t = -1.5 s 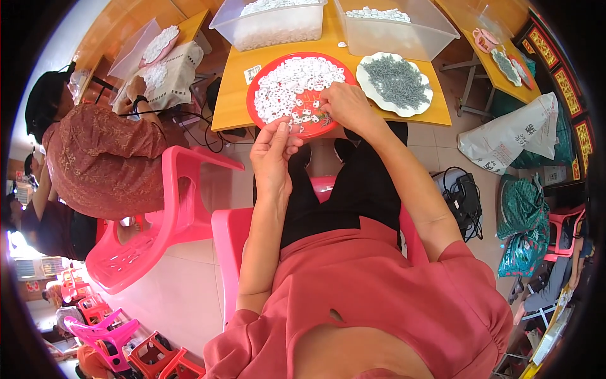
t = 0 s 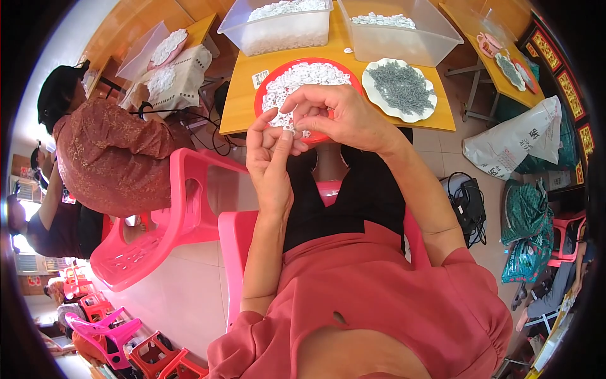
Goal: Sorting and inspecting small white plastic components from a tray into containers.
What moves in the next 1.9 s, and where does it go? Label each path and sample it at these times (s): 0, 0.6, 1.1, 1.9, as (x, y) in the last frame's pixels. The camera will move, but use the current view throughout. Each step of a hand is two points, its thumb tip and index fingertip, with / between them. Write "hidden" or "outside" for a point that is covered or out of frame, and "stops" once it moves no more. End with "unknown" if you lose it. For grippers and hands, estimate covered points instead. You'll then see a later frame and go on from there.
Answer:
right hand: (307, 130)/(293, 119) (307, 133)/(294, 122) (305, 136)/(316, 125) (352, 95)/(354, 95)

